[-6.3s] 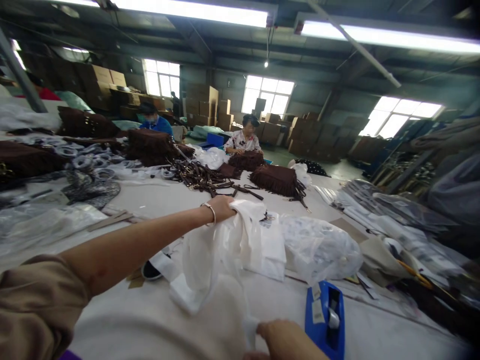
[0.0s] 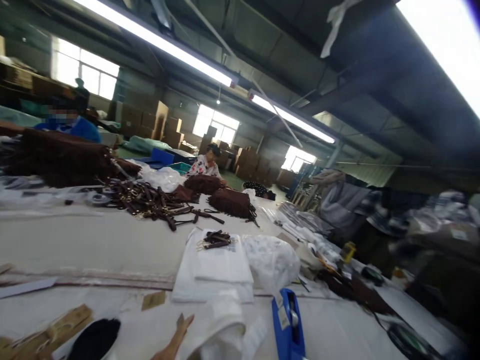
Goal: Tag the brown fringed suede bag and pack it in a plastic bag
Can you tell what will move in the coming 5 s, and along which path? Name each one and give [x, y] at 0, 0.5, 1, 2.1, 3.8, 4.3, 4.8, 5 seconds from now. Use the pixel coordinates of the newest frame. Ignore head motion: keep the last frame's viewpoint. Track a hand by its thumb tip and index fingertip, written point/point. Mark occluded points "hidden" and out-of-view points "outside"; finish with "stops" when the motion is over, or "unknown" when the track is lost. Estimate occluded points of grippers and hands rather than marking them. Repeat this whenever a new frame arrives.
cardboard band strip: hidden outside outside outside [287, 321] [238, 354] outside outside

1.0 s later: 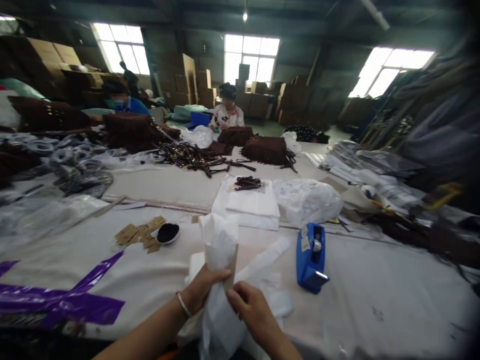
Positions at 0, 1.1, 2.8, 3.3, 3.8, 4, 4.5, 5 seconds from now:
bundle of white wrapping strips: [221, 280] [235, 284] [248, 254] [254, 273] [249, 286] [243, 287] stops
cardboard band strip: [232, 268] [237, 303] [294, 238] [240, 248] [244, 252] [236, 255] [240, 267] [243, 275]
left hand: [230, 275]/[232, 269] [244, 286]/[244, 283] [250, 247]/[246, 249] [240, 280]/[246, 241] [245, 278]/[237, 243] [244, 266]/[243, 252] [240, 267]/[245, 256] [236, 277]/[250, 261]
right hand: [227, 292]/[230, 305] [236, 297]/[236, 290] [313, 242]/[304, 247] [243, 291]/[244, 287] [254, 279]/[248, 278] [250, 280]/[241, 286] [243, 281]/[240, 287] [245, 278]/[247, 295]

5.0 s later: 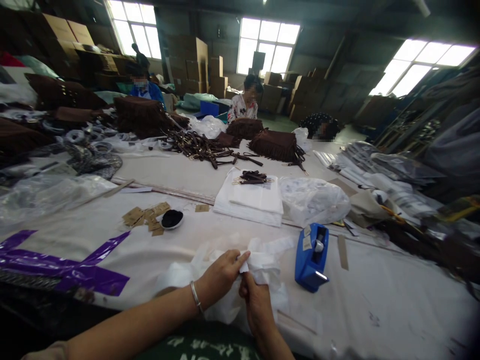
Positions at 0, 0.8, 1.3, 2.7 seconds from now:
bundle of white wrapping strips: [244, 275] [245, 267] [236, 264] [235, 269]
cardboard band strip: [244, 266] [238, 252] [233, 244] [235, 255]
left hand: [236, 267]/[251, 253] [244, 257]/[247, 264] [242, 246]/[241, 245] [240, 263]/[248, 267]
right hand: [246, 269]/[246, 285] [246, 259]/[243, 269] [329, 258]/[320, 259] [246, 265]/[244, 263]

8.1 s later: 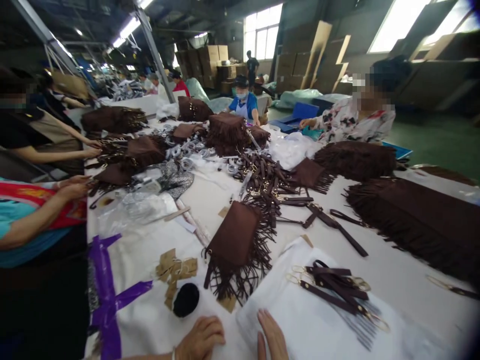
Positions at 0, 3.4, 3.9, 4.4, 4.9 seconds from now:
brown fringed suede bag: [239, 245] outside hidden hidden hidden

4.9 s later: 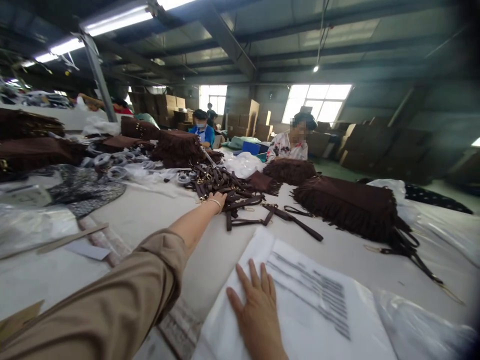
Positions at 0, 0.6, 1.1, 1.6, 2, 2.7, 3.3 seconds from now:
bunch of brown wrist straps: [239, 218] [239, 218] [221, 231] [220, 230] [228, 234] [272, 251] [269, 254]
left hand: [225, 208]/[228, 196] [223, 210]/[222, 204] [247, 234]/[242, 234] unknown

